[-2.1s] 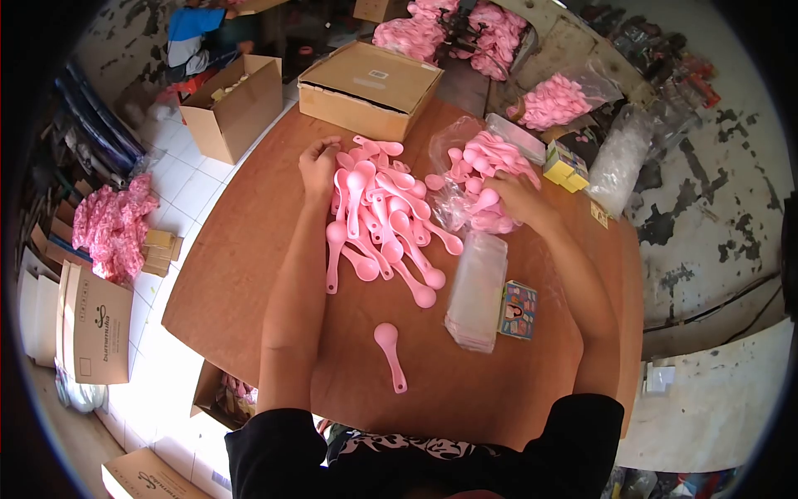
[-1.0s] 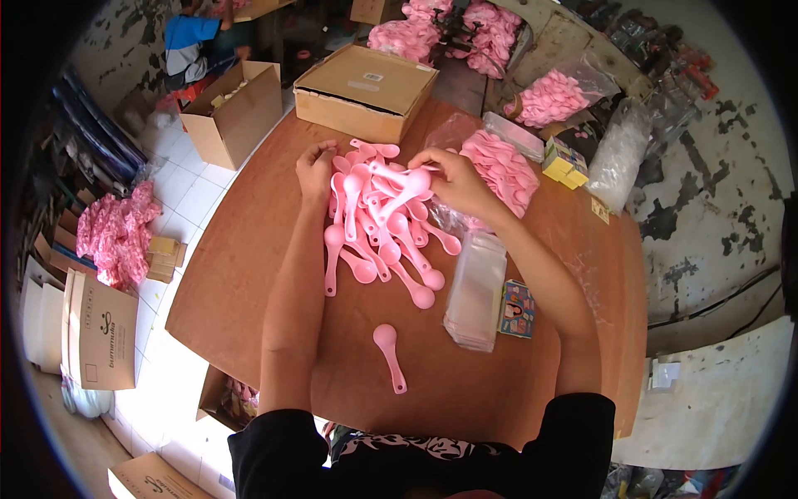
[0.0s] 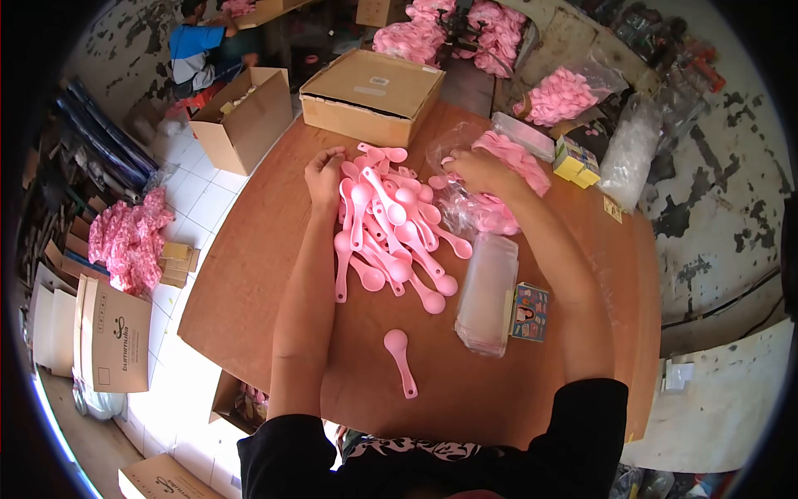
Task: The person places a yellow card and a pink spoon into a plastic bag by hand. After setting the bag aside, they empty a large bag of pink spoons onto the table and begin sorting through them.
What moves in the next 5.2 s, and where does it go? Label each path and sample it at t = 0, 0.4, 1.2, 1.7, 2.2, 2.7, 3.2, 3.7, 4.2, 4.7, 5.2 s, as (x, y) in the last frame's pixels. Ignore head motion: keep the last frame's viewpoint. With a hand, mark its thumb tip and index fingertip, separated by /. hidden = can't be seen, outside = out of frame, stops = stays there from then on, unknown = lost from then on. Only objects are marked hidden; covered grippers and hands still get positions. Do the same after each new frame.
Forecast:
bunch of pink spoons: hidden hidden (466, 169) (410, 167) hidden hidden hidden hidden hidden hidden hidden
bunch of pink spoons: hidden hidden hidden hidden hidden hidden hidden (473, 194) (496, 179) (506, 161) (408, 171)
right hand: (465, 181)/(449, 166) (485, 181)/(477, 168) (482, 158)/(470, 152) (419, 139)/(409, 144) (469, 161)/(469, 158) (502, 228)/(484, 202) (487, 213)/(483, 185) (481, 206)/(480, 181) (495, 171)/(489, 163) (506, 142)/(494, 139) (411, 141)/(407, 145)

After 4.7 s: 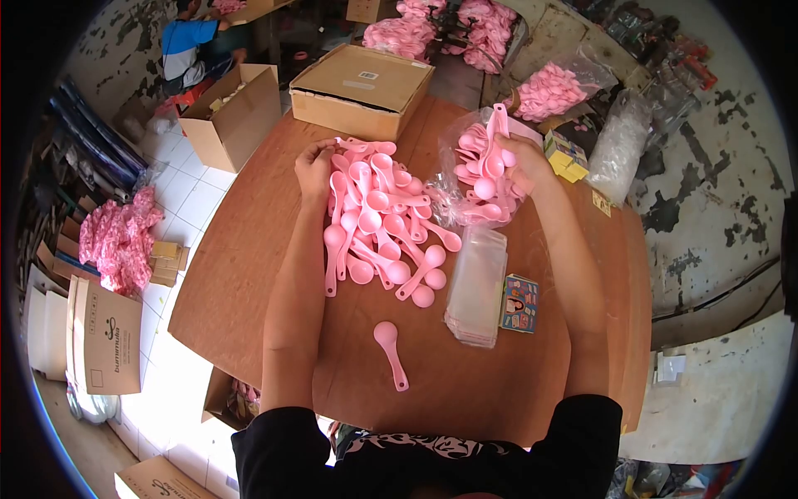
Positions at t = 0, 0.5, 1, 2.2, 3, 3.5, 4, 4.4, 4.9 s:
bunch of pink spoons: (494, 153) (396, 163) hidden hidden hidden hidden hidden hidden hidden
bunch of pink spoons: hidden hidden hidden (464, 175) (408, 146) hidden hidden hidden hidden
right hand: (494, 134)/(482, 132) (400, 133)/(395, 138) (472, 187)/(465, 174) (467, 186)/(467, 177) (417, 166)/(426, 152) (469, 131)/(472, 127) (480, 194)/(486, 173) (488, 210)/(491, 184) (484, 193)/(483, 177)

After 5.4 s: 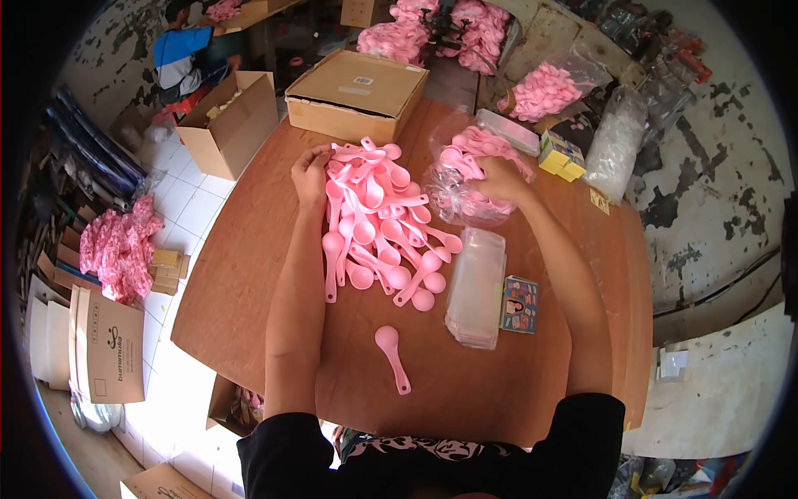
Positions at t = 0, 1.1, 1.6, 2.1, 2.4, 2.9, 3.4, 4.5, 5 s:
bunch of pink spoons: (463, 163) (429, 144) (379, 164) hidden hidden hidden hidden hidden hidden
bunch of pink spoons: hidden hidden hidden hidden hidden hidden hidden (486, 128) (390, 154)
right hand: (471, 182)/(476, 172) (417, 136)/(419, 145) (371, 151)/(387, 140) (473, 149)/(471, 146) (485, 165)/(473, 153) (483, 202)/(465, 178) (465, 196)/(454, 182) (505, 134)/(506, 128) (389, 155)/(397, 164)

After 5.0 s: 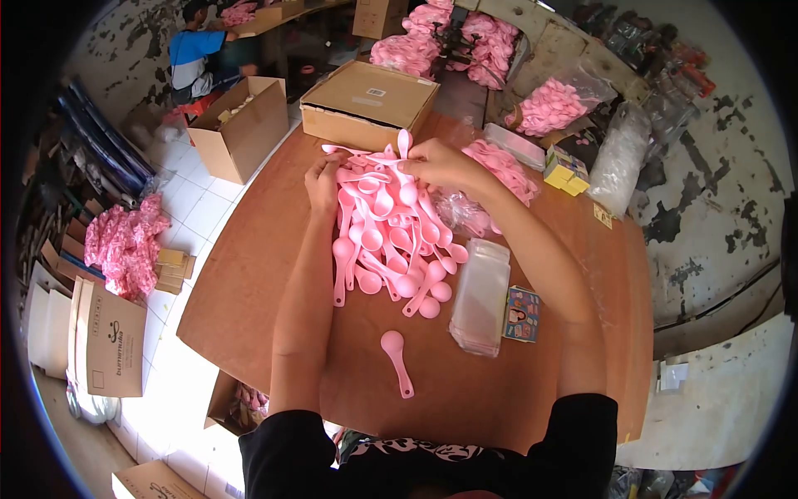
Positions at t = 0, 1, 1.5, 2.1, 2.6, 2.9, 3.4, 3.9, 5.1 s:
bunch of pink spoons: hidden hidden hidden hidden hidden hidden (494, 131) (406, 166) hidden
right hand: (400, 166)/(408, 174) (472, 215)/(474, 191) (467, 214)/(461, 178) (459, 206)/(457, 174) (473, 200)/(468, 185) (504, 176)/(505, 163) (486, 144)/(490, 123) (400, 163)/(409, 147) (469, 192)/(487, 170)

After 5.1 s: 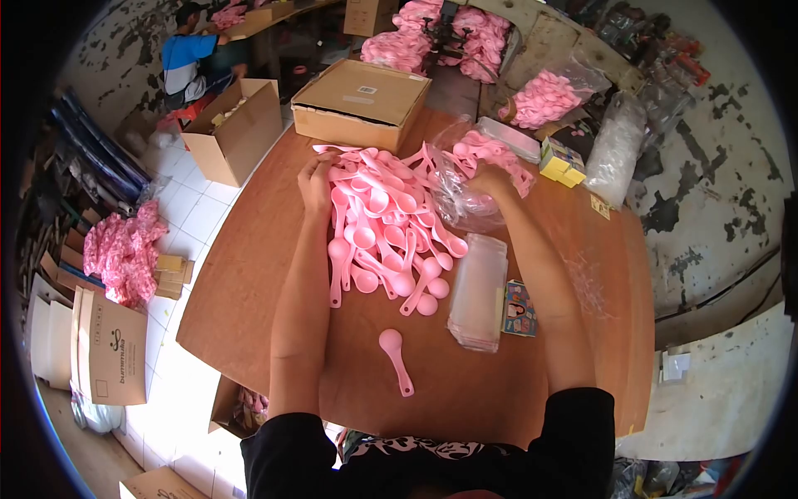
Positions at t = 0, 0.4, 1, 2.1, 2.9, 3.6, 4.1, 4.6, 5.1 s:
bunch of pink spoons: hidden hidden (479, 164) (497, 151) (401, 203) hidden hidden hidden hidden
right hand: (464, 186)/(481, 164) (478, 184)/(488, 165) (483, 177)/(484, 159) (485, 157)/(481, 129) (398, 214)/(387, 199) (479, 178)/(487, 177) (467, 181)/(471, 169) (458, 183)/(470, 172) (456, 171)/(469, 167)

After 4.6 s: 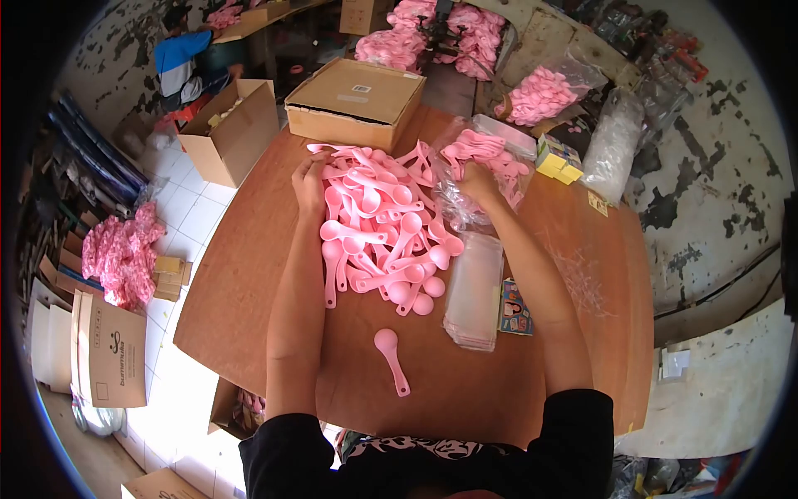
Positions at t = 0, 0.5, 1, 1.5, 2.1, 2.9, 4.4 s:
bunch of pink spoons: hidden hidden hidden (479, 170) (467, 143) (370, 198) hidden
right hand: (453, 181)/(466, 170) (452, 169)/(464, 165) (452, 170)/(459, 163) (466, 153)/(461, 145) (456, 134)/(446, 128) (375, 215)/(375, 191) (465, 195)/(465, 171)

